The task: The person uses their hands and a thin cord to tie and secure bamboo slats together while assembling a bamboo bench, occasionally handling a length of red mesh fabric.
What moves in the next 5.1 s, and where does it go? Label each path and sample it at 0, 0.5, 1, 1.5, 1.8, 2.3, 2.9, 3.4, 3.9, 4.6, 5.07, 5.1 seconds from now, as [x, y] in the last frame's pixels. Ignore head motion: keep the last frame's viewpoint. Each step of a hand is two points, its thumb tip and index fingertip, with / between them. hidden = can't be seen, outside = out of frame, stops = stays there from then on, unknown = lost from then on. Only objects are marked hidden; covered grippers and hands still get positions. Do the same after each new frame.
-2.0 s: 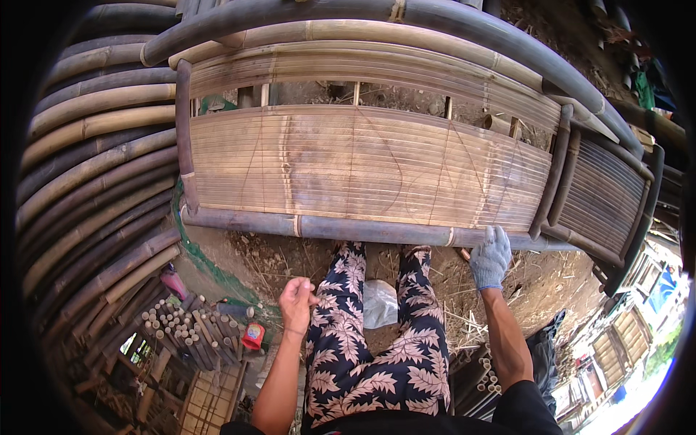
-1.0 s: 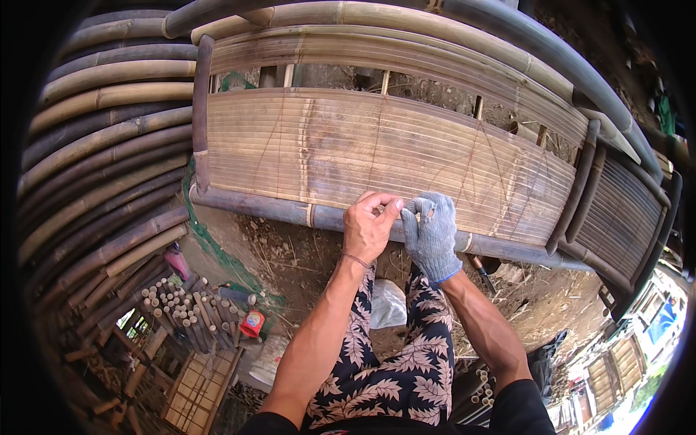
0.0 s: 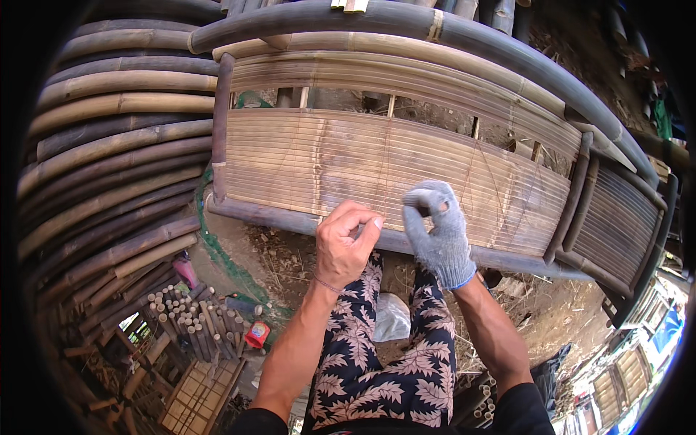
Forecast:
thin reddish-brown cord: [391, 213] [367, 226] [368, 229] [362, 228] [372, 227] [385, 226] [409, 239] [391, 215] [398, 228] [404, 238] [394, 218] [395, 219]
left hand: [379, 222]/[378, 219] [351, 227]/[352, 226] [356, 234]/[356, 233] [352, 232]/[353, 231] [365, 227]/[368, 230] [371, 227]/[379, 224] [411, 247]/[415, 237] [390, 220]/[387, 215] [398, 237]/[398, 232] [403, 248]/[409, 239] [394, 220]/[392, 212] [395, 222]/[393, 212]
right hand: [403, 216]/[403, 198] [377, 231]/[378, 238] [376, 231]/[376, 227] [366, 232]/[367, 233] [387, 222]/[378, 217] [400, 222]/[387, 201] [417, 251]/[422, 246] [402, 228]/[405, 216] [415, 244]/[419, 221] [415, 245]/[419, 243] [405, 231]/[409, 220] [407, 231]/[410, 220]

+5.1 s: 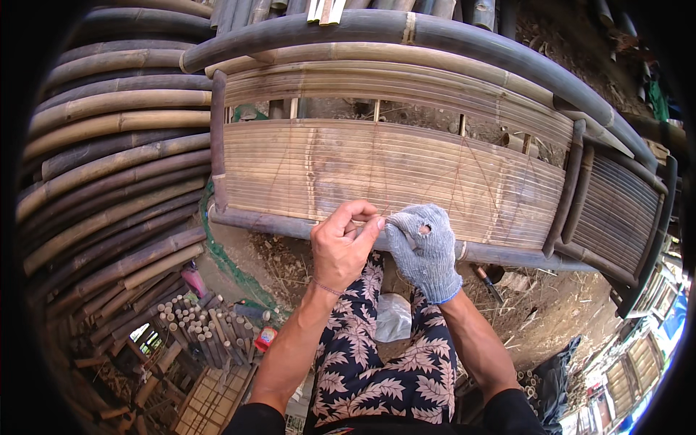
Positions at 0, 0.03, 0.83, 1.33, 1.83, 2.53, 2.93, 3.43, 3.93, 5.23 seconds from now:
thin reddish-brown cord: [385, 219] [385, 220] [404, 229] [425, 198] [416, 212] [446, 255] [434, 280] [423, 291] [445, 260] [416, 282]
left hand: [378, 221]/[376, 213] [379, 222]/[377, 214] [379, 249]/[378, 244] [258, 316]/[244, 304] [408, 203]/[416, 212] [254, 192]/[263, 192] [405, 293]/[410, 297] [394, 351]/[395, 360] [377, 314]/[366, 296] [362, 332]/[364, 319]
right hand: [389, 231]/[392, 220] [390, 231]/[392, 220] [405, 226]/[410, 221] [467, 185]/[467, 177] [424, 217]/[426, 214] [530, 291]/[531, 295] [445, 312]/[454, 294] [449, 284]/[434, 280] [433, 287]/[437, 279] [460, 273]/[443, 279]

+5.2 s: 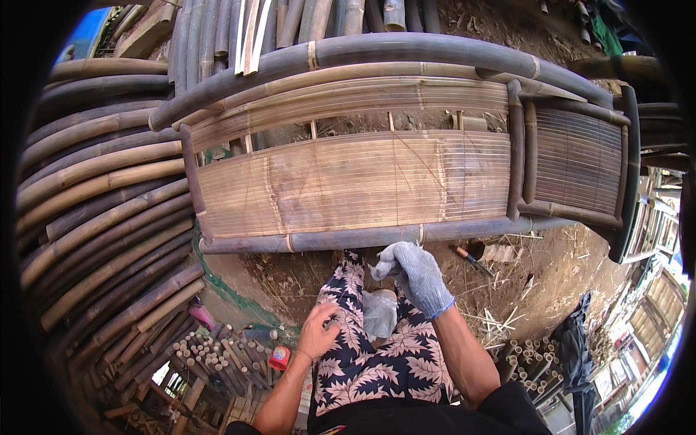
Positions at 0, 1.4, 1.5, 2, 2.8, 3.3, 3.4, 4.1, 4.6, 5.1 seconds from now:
thin reddish-brown cord: [372, 268] [401, 240] [401, 241] [305, 183] stops
thin reddish-brown cord: [422, 163] [422, 163] [422, 163] [422, 163] [467, 214] [459, 212] [448, 220] [411, 260] [417, 267] [397, 241]
left hand: [336, 320]/[338, 309] [403, 235]/[409, 232] [404, 235]/[409, 232] [328, 291]/[328, 292] [355, 273]/[356, 275] [392, 247]/[393, 248] [396, 241]/[396, 243] [402, 265]/[395, 262] [411, 272]/[413, 267] [391, 246]/[388, 240]
right hand: [396, 249]/[384, 258] [393, 271]/[390, 275] [392, 272]/[390, 275] [424, 270]/[426, 256] [486, 218]/[483, 224] [502, 220]/[498, 228] [470, 247]/[465, 253] [419, 264]/[424, 258] [420, 271]/[423, 269] [401, 255]/[401, 246]

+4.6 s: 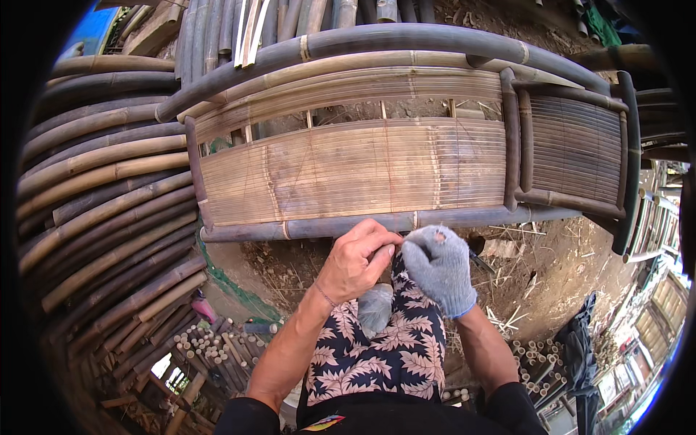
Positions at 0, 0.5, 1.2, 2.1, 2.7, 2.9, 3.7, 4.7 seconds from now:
thin reddish-brown cord: [400, 241] [381, 216] [388, 230] [386, 226] [388, 232] [385, 234] [374, 219] [302, 281]
left hand: [395, 248]/[397, 243] [375, 222]/[373, 217] [381, 233]/[383, 229] [380, 229]/[378, 222] [376, 232]/[378, 231] [376, 233]/[379, 232] [241, 271]/[236, 265] [188, 215]/[199, 219]
right hand: [404, 248]/[408, 246] [385, 232]/[385, 223] [392, 239]/[393, 226] [392, 232]/[392, 224] [396, 240]/[395, 225] [385, 239]/[386, 230] [402, 202]/[410, 204] [569, 300]/[564, 305]

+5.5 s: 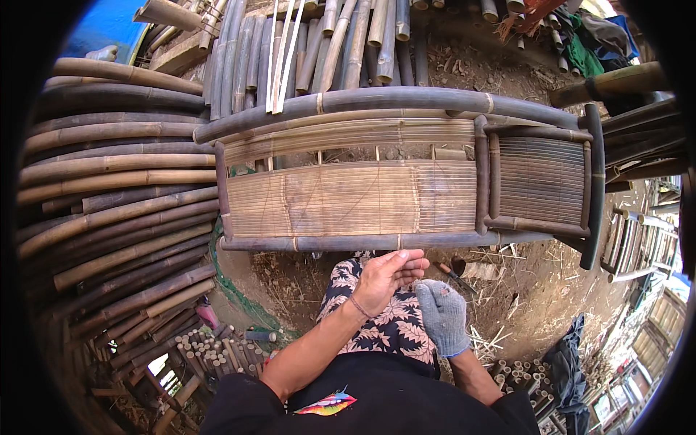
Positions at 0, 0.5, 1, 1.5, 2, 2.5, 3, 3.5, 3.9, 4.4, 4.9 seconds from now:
thin reddish-brown cord: [419, 277] [387, 237] [362, 180] [362, 151] [379, 190] stops
thin reddish-brown cord: [436, 188] [436, 188] [436, 188] [436, 188] [436, 188] [436, 188] [436, 188] [436, 188] [436, 188] [439, 179] [421, 176]
left hand: [401, 253]/[419, 254] [367, 214]/[384, 215] [341, 179]/[359, 176] [331, 149]/[350, 145] [393, 187]/[401, 201] [367, 243]/[367, 250] [385, 209]/[384, 212] [416, 167]/[415, 171] [413, 185]/[414, 189] [419, 178]/[419, 182] [421, 175]/[418, 176]
right hand: [421, 289]/[421, 286] [390, 324]/[398, 326] [420, 324]/[424, 329] [442, 325]/[445, 332] [421, 223]/[429, 199] [399, 240]/[400, 238] [451, 186]/[450, 197] [469, 176]/[467, 176] [465, 189]/[473, 186] [463, 174]/[460, 172] [434, 178]/[426, 170]

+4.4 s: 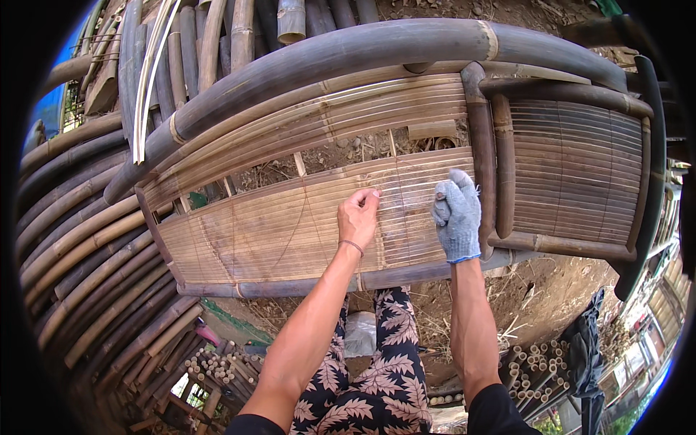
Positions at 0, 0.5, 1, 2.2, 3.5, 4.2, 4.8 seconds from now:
thin reddish-brown cord: [408, 194] [378, 186] [407, 208] [398, 196] [398, 205] [403, 211] [397, 263]
left hand: [374, 192]/[378, 195] [377, 189]/[373, 188] [406, 208]/[407, 207] [399, 203]/[394, 200] [393, 210]/[392, 208] [395, 213]/[393, 215] [402, 339]/[399, 339]
right hand: [452, 182]/[446, 177] [398, 196]/[385, 178] [404, 225]/[408, 224] [406, 204]/[406, 196] [396, 214]/[398, 203] [409, 227]/[413, 209] [453, 249]/[432, 252]

